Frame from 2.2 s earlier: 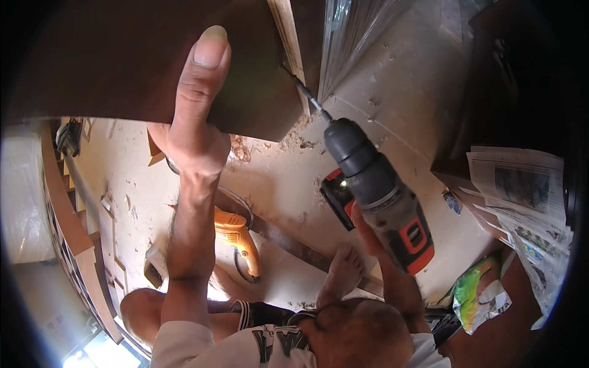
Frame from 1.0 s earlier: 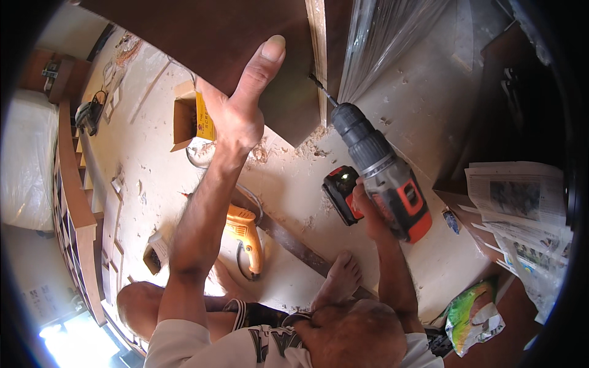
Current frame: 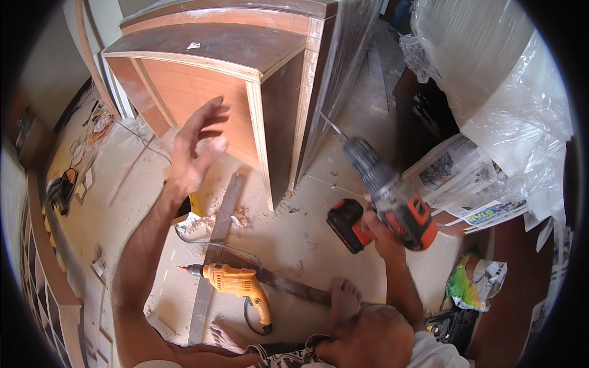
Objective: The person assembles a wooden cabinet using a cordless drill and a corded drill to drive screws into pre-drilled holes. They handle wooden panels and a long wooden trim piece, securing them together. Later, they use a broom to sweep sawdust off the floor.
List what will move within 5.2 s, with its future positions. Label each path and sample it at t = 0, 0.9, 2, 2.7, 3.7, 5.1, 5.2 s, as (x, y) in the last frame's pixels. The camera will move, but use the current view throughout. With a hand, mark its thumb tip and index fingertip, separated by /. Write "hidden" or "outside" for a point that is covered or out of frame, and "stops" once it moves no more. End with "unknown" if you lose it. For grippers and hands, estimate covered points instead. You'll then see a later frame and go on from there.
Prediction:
orange and black cordless drill: (387, 198) (414, 148) (363, 220) (348, 223) stops
yellow corded drill: (236, 282) (236, 282) (236, 282) (236, 282) (199, 256) hidden hidden
left hand: (223, 138)/(218, 103) (283, 65)/(257, 56) (283, 90)/(263, 112) (238, 72)/(252, 92) (169, 259)/(187, 276) (290, 120)/(307, 109) (288, 120)/(306, 109)
right hand: (365, 215)/(367, 201) (360, 188)/(362, 170) (350, 218)/(354, 214) (311, 262)/(319, 255) (208, 278)/(216, 273) unknown

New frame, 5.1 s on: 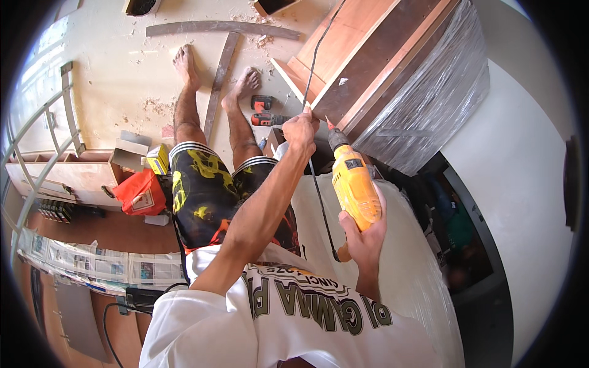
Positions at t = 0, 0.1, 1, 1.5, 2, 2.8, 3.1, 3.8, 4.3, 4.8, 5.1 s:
yellow corded drill: (354, 184) (357, 180) (357, 178) (357, 177) (356, 177) (354, 176) (357, 175) (352, 169) (350, 168) stops

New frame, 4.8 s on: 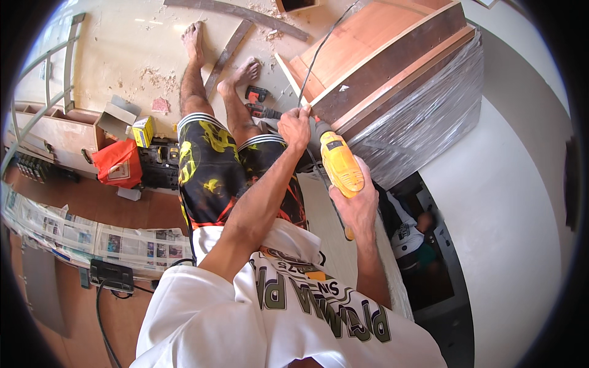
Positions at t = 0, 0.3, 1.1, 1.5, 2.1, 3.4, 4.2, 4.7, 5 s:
orange and black cordless drill: (258, 105) (258, 105) (258, 105) (258, 105) hidden (265, 98) (204, 102) (228, 92) outside
yellow corded drill: (340, 163) (339, 163) (343, 162) (347, 170) (364, 137) outside outside stops
left hand: (306, 105)/(303, 114) (308, 105)/(305, 111) (313, 101)/(309, 108) (314, 102)/(310, 109) (324, 68)/(337, 87) outside (289, 1)/outside (256, 30)/(254, 33) outside
right hand: (336, 186)/(356, 158) (336, 184)/(356, 156) (343, 178)/(359, 149) (350, 184)/(366, 154) (353, 140)/(357, 120) (255, 112)/(260, 113) (188, 106)/(194, 113) (190, 89)/(211, 109) outside/(310, 23)

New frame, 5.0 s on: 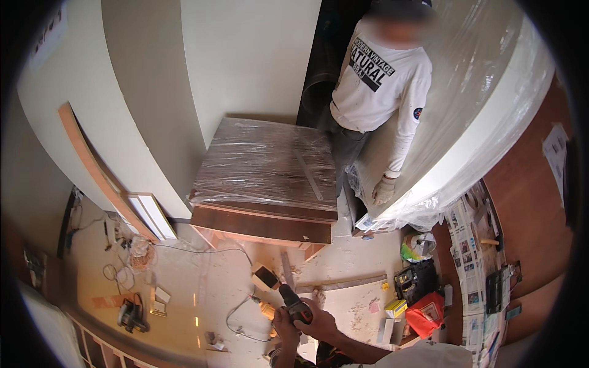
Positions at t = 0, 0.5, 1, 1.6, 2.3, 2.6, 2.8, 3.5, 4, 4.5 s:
orange and black cordless drill: (296, 308) (275, 317) (270, 304) (272, 251) (245, 217) (238, 218) (236, 214) (238, 220) stops
left hand: (282, 307)/(289, 309) (258, 320)/(262, 320) (233, 325)/(232, 320) (212, 257)/(220, 256) (221, 193)/(226, 196) (226, 196)/(231, 198) (227, 195)/(231, 197) (227, 185)/(227, 190) (227, 184)/(226, 188) (232, 182)/(232, 185)
right hand: (295, 324)/(303, 298) (273, 349)/(277, 312) (269, 327)/(269, 312) (276, 265)/(276, 258) (236, 220)/(244, 215) (228, 219)/(238, 217) (224, 211)/(234, 208) (226, 226)/(238, 219) stops

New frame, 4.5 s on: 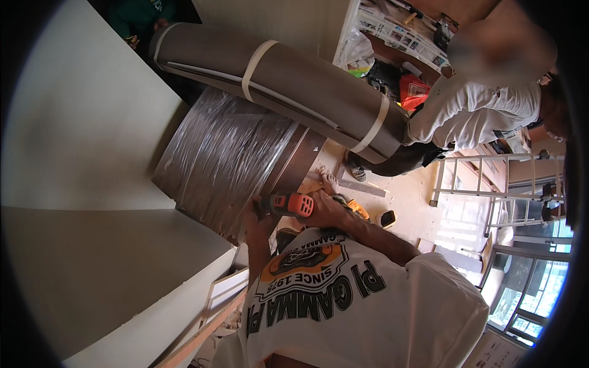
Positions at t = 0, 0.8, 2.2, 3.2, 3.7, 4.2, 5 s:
orange and black cordless drill: (291, 204) (294, 204) (305, 246) (289, 234) (292, 218) stops
taped roll of brown laminate: (285, 85) (285, 85) (364, 129) (434, 189) (456, 228) (468, 243) (461, 256)
left hand: (256, 199)/(259, 200) (256, 197)/(263, 200) (245, 230)/(252, 229) (252, 200)/(255, 203) (303, 203)/(306, 207) (293, 197)/(295, 200) (266, 179)/(266, 181)
right hand: (303, 217)/(302, 202) (304, 213)/(305, 199) (296, 104)/(298, 92) (388, 180)/(393, 170) (423, 221)/(427, 213) (444, 251)/(449, 246) (443, 282)/(446, 278)

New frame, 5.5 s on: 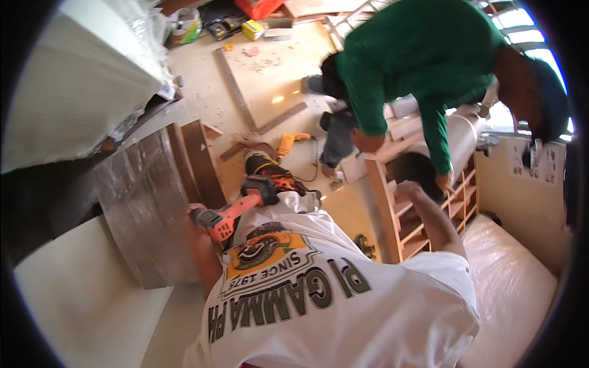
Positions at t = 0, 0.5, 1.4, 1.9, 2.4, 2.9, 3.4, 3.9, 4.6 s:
orange and black cordless drill: (228, 214) (213, 188) (203, 102) (200, 105) (198, 106) (190, 105) (172, 106) (167, 118) (168, 115)
taped roll of brown laminate: (437, 152) hidden hidden hidden hidden (341, 221) hidden hidden hidden
left hand: (189, 209)/(190, 209) (185, 180)/(189, 182) (204, 118)/(205, 114) (201, 122)/(202, 115) (196, 122)/(198, 113) (199, 119)/(198, 115) (208, 118)/(202, 115) (197, 120)/(191, 122) (198, 124)/(195, 126)
right hand: (396, 199)/(397, 196) (232, 196)/(214, 177) (213, 99)/(210, 92) (210, 96)/(205, 95) (209, 97)/(204, 93) (194, 93)/(192, 92) (178, 92)/(177, 92) (170, 99)/(168, 100) (163, 107)/(164, 114)

